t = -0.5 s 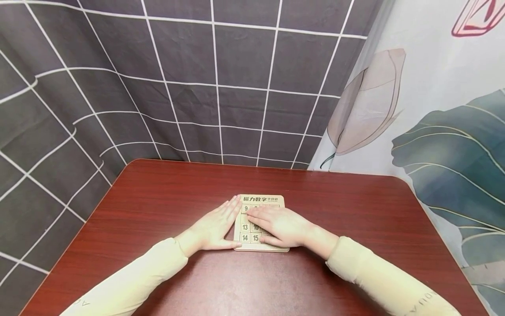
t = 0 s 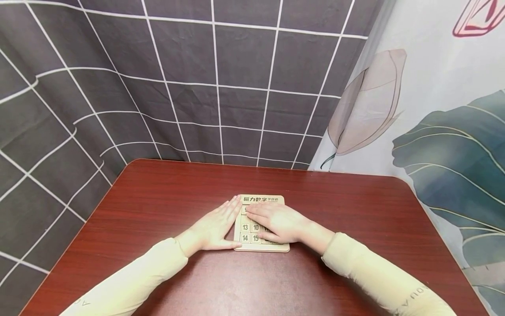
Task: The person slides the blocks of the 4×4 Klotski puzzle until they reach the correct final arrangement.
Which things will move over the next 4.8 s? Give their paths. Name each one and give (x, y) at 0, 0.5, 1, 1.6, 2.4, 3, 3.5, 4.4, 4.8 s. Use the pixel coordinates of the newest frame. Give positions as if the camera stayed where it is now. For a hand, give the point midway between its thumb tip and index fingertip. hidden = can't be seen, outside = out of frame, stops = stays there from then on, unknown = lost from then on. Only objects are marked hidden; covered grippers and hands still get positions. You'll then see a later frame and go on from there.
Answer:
right hand: (254, 226) (255, 233) (262, 223) (253, 223) (273, 222) (265, 220) (284, 221) (278, 224) (285, 230)

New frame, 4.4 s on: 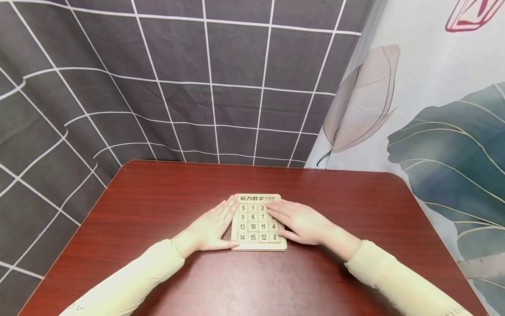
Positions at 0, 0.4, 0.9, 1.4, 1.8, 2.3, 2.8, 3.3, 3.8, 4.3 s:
wooden number tile 4: (274, 226) (274, 226) (274, 226) (274, 227) (273, 222) (273, 216) stops
wooden number tile 8: (275, 237) (275, 237) (275, 237) (275, 237) (275, 237) (275, 237) (275, 236) (273, 226) stops
wooden number tile 12: (264, 237) (264, 237) (264, 237) (264, 237) (264, 237) (264, 237) (264, 237) (264, 237) (264, 237) (274, 237)
right hand: (275, 223) (282, 229) (280, 220) (285, 240) (284, 234) (283, 233) (286, 248) (283, 240) (277, 252) (287, 251)

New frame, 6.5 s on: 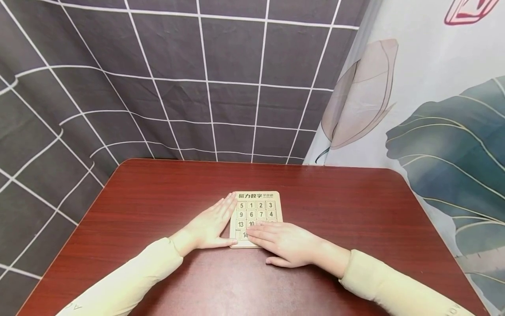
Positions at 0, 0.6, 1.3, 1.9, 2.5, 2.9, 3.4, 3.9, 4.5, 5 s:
wooden number tile 13: (241, 225) (241, 225) (241, 231) stops
wooden number tile 9: (241, 214) (241, 214) (241, 214) (241, 215) (241, 223) stops
right hand: (259, 249) (260, 243) (253, 247) (252, 234) (250, 237) (249, 230) (246, 219) (247, 228) (259, 214) (252, 215)

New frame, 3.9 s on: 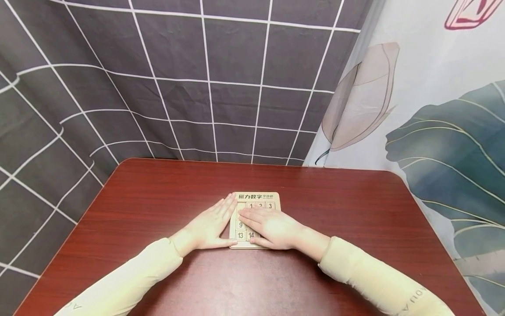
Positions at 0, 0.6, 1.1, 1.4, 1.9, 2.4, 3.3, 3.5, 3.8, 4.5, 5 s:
right hand: (247, 229) (259, 215) (252, 216) (251, 217) (268, 218) (258, 218) (274, 216) (268, 216) (267, 217) (278, 225) (276, 220)

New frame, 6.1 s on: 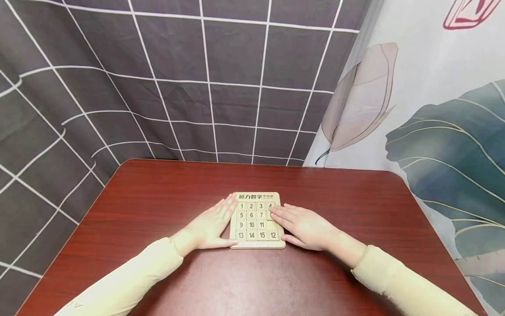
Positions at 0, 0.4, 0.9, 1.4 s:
wooden number tile 12: (273, 235) (273, 233) (272, 225) (272, 225)
right hand: (279, 228) (280, 247) (280, 240) (279, 238)

